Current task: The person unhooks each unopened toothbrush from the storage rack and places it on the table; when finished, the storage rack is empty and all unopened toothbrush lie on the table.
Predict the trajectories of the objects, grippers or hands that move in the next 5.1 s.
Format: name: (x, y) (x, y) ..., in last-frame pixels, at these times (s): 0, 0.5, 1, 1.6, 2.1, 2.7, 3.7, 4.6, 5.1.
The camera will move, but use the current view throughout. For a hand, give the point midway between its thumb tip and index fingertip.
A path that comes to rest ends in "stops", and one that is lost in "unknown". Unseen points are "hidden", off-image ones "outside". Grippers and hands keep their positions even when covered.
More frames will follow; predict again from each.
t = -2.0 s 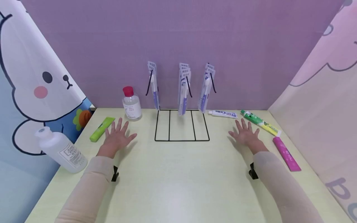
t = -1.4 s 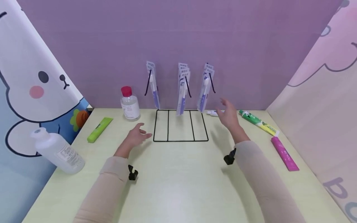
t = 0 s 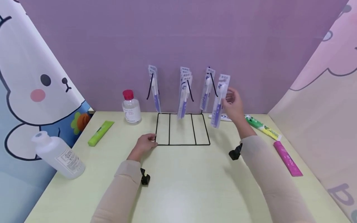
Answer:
packaged purple toothbrush: (220, 101) (223, 134) (223, 144) stops
packaged purple toothbrush: (207, 89) (207, 89) (207, 89) (207, 89) (207, 89) (207, 89) (222, 94) (234, 139) (234, 144)
right hand: (223, 94) (226, 121) (223, 132) (223, 133) (223, 126) (212, 88) (226, 88) (234, 126) (233, 132)

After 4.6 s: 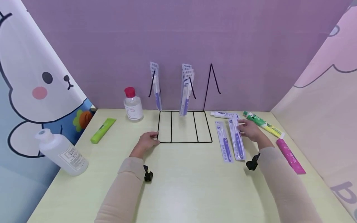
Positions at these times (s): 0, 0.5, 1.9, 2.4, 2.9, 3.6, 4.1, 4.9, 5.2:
packaged purple toothbrush: (237, 138) (236, 142) hidden (231, 129) stops
packaged purple toothbrush: (187, 94) (187, 94) (187, 94) (187, 94) (188, 96) (202, 106) (210, 142) (213, 171) (213, 172)
right hand: (236, 124) (235, 130) (202, 102) (189, 93) (189, 92) (205, 98) (211, 126) (211, 155) (212, 157)

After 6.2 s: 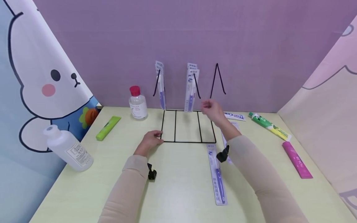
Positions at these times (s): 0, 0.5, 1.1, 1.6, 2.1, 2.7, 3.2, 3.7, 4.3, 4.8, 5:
packaged purple toothbrush: (192, 91) (192, 91) (193, 92) (198, 100) (199, 138) (200, 170) (201, 174) stops
right hand: (201, 106) (196, 86) (195, 84) (202, 92) (203, 121) (200, 149) (201, 154) (201, 137) (195, 88) (193, 84) (193, 84)

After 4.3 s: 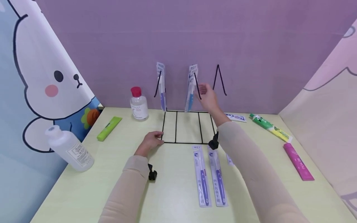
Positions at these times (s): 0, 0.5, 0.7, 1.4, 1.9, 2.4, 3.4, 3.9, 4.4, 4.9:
packaged blue toothbrush: (191, 89) (191, 89) (190, 89) (194, 91) (196, 110) (191, 141) (187, 173) stops
right hand: (196, 89) (194, 85) (194, 85) (196, 83) (200, 96) (195, 123) (187, 153) (190, 150) (193, 108) (195, 82)

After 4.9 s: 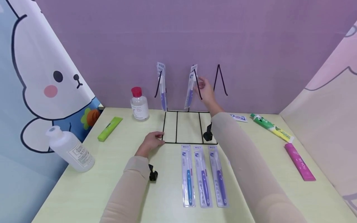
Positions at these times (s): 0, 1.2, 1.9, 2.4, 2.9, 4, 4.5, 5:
packaged purple toothbrush: (191, 87) (193, 89) (191, 109) (180, 146) (173, 167) (172, 176) stops
right hand: (195, 82) (194, 80) (195, 96) (183, 127) (176, 145) (183, 147) (209, 133) (211, 137)

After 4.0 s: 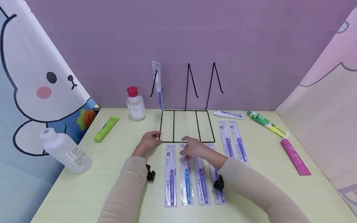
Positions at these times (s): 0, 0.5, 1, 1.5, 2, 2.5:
left hand: (160, 137) (160, 137) (160, 137) (156, 122) (153, 91) (154, 82)
right hand: (180, 146) (206, 131) (209, 135) stops

